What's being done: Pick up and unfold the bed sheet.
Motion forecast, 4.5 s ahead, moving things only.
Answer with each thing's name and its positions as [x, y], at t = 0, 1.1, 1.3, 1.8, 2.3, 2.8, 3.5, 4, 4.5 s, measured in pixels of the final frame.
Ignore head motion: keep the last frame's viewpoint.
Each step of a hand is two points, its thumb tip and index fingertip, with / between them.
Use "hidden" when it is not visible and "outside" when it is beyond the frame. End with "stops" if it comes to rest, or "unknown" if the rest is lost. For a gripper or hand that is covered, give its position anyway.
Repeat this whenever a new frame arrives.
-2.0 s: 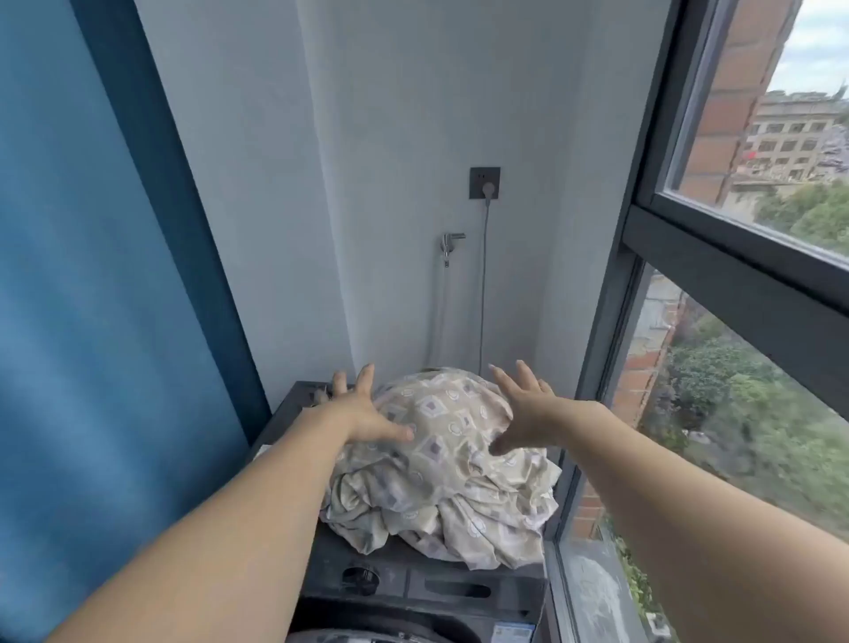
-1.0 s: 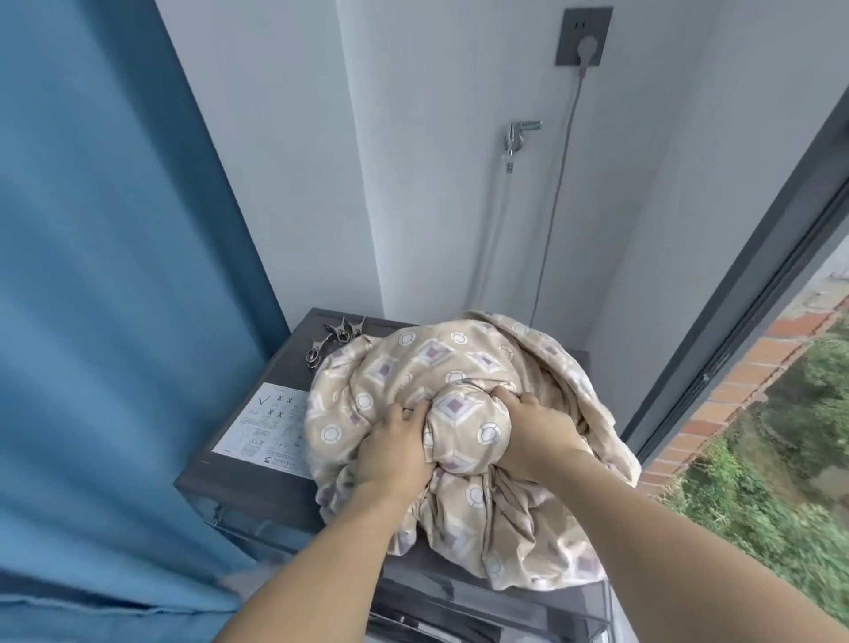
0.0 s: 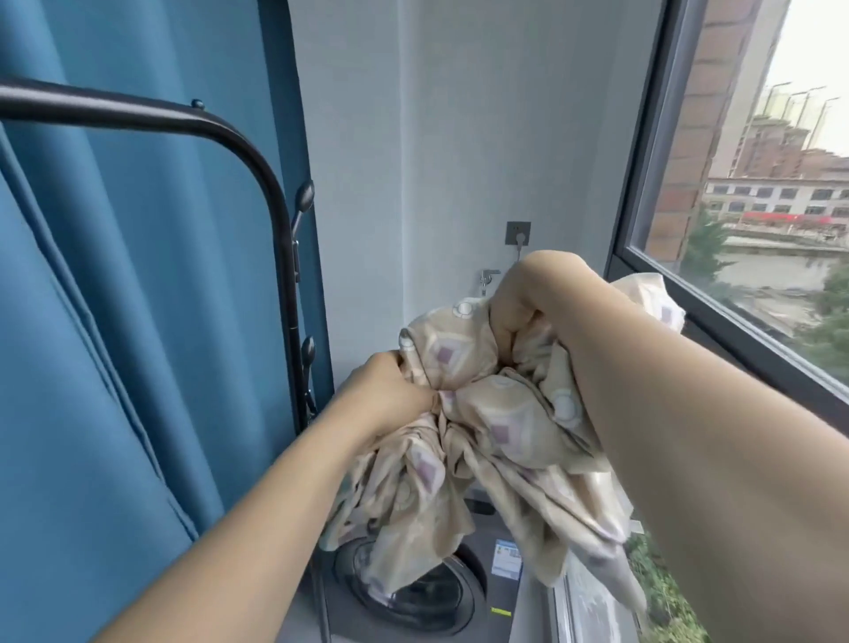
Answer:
beige patterned bed sheet: [491, 437] hidden hidden hidden hidden hidden hidden hidden outside

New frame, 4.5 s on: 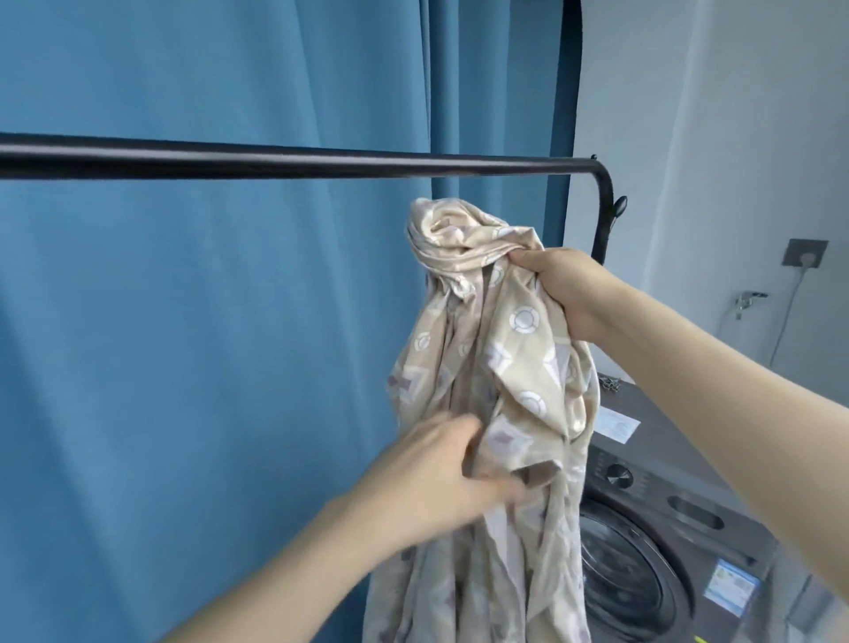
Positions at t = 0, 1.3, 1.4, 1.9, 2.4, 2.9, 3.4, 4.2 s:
beige patterned bed sheet: [491, 424] [487, 426] [484, 421] [487, 437] [489, 456] [449, 425] [499, 357] [537, 306]
left hand: [523, 488]/[486, 460] [478, 249]/[497, 226] [465, 232]/[492, 205] [416, 365]/[426, 350] [442, 395]/[438, 405] [424, 256]/[435, 262] [491, 193]/[492, 219] [490, 27]/[477, 57]
right hand: [508, 259]/[494, 275] [483, 311]/[476, 339] [478, 324]/[475, 342] [529, 310]/[522, 320] [533, 293]/[526, 294] [530, 262]/[511, 258] [554, 91]/[527, 137] [592, 96]/[590, 106]

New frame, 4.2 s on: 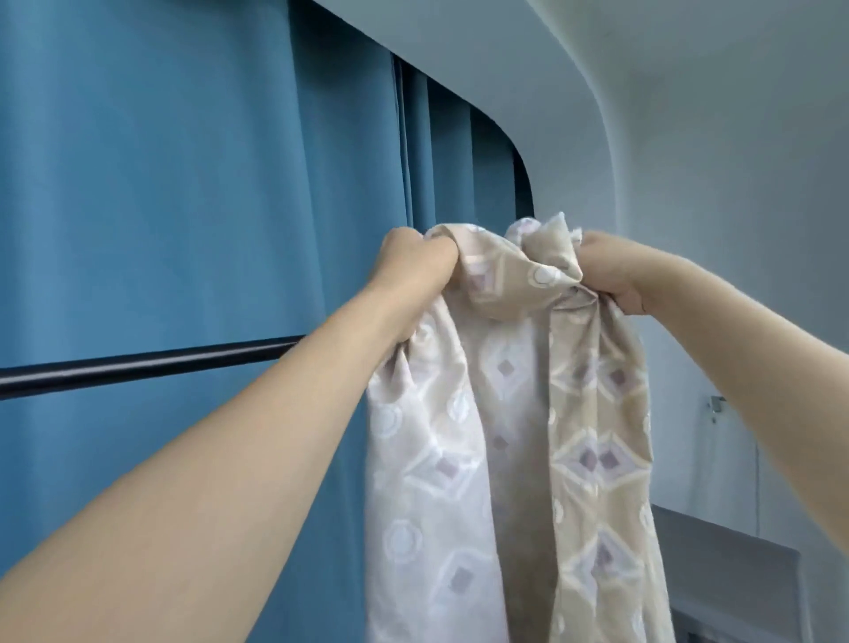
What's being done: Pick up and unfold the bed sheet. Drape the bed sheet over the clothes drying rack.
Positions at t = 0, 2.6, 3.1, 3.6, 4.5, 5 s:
beige patterned bed sheet: [511, 444] hidden hidden [472, 440] [480, 422] [500, 390]

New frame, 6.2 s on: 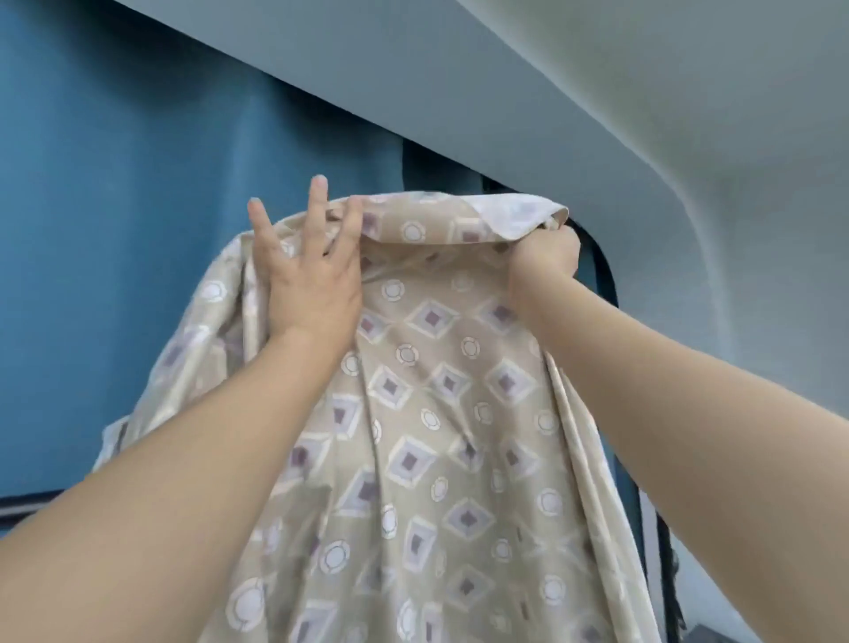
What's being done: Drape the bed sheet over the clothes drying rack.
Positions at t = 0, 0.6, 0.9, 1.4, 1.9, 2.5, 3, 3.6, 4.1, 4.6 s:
beige patterned bed sheet: [424, 437] [177, 490] [65, 452] outside outside outside outside outside outside outside
left hand: [338, 272]/[349, 228] [23, 249]/outside outside outside outside outside outside outside outside outside
right hand: [534, 230]/[522, 232] [246, 304]/[257, 343] [162, 194]/[138, 204] outside outside outside outside outside outside [87, 572]/[52, 595]

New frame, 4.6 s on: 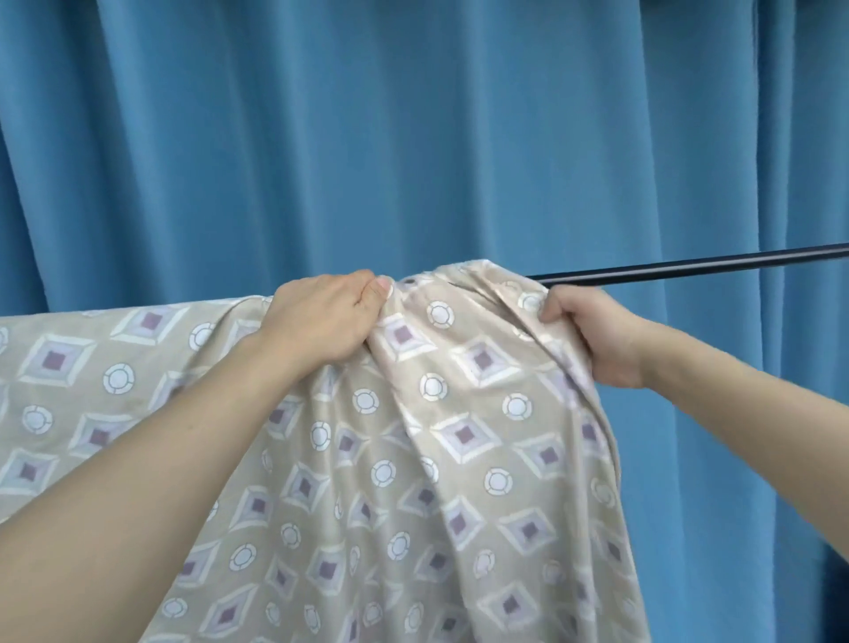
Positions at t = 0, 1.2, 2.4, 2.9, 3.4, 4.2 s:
beige patterned bed sheet: [371, 464] [540, 394] [565, 420] [613, 409] [637, 364] [733, 378]
left hand: [385, 271]/[360, 311] [653, 268]/[585, 258] [656, 253]/[621, 266] [664, 253]/[622, 274] [626, 251]/[616, 269] [834, 244]/[765, 267]
right hand: [533, 325]/[510, 339] [561, 204]/[559, 219] [685, 421]/[643, 417] [843, 265]/[844, 271] [730, 173]/[734, 169] outside

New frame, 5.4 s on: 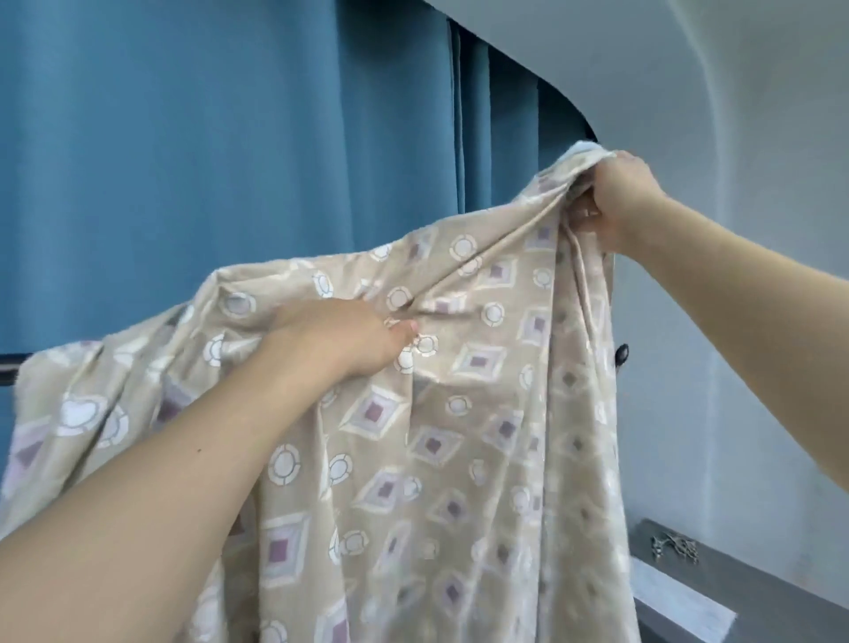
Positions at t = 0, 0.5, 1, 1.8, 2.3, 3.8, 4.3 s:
beige patterned bed sheet: [391, 437] [384, 437] [382, 466] [333, 523] [335, 489] [351, 446] [391, 414]
left hand: [420, 318]/[368, 322] [387, 309]/[374, 345] [312, 365]/[314, 336] [80, 364]/[120, 349] [359, 325]/[354, 350] [318, 258]/[350, 238] [444, 290]/[420, 300]
right hand: [582, 186]/[565, 174] [447, 347]/[458, 353] [421, 309]/[428, 323] [411, 311]/[425, 334] [421, 312]/[424, 324] [485, 163]/[459, 183] [462, 107]/[432, 128]

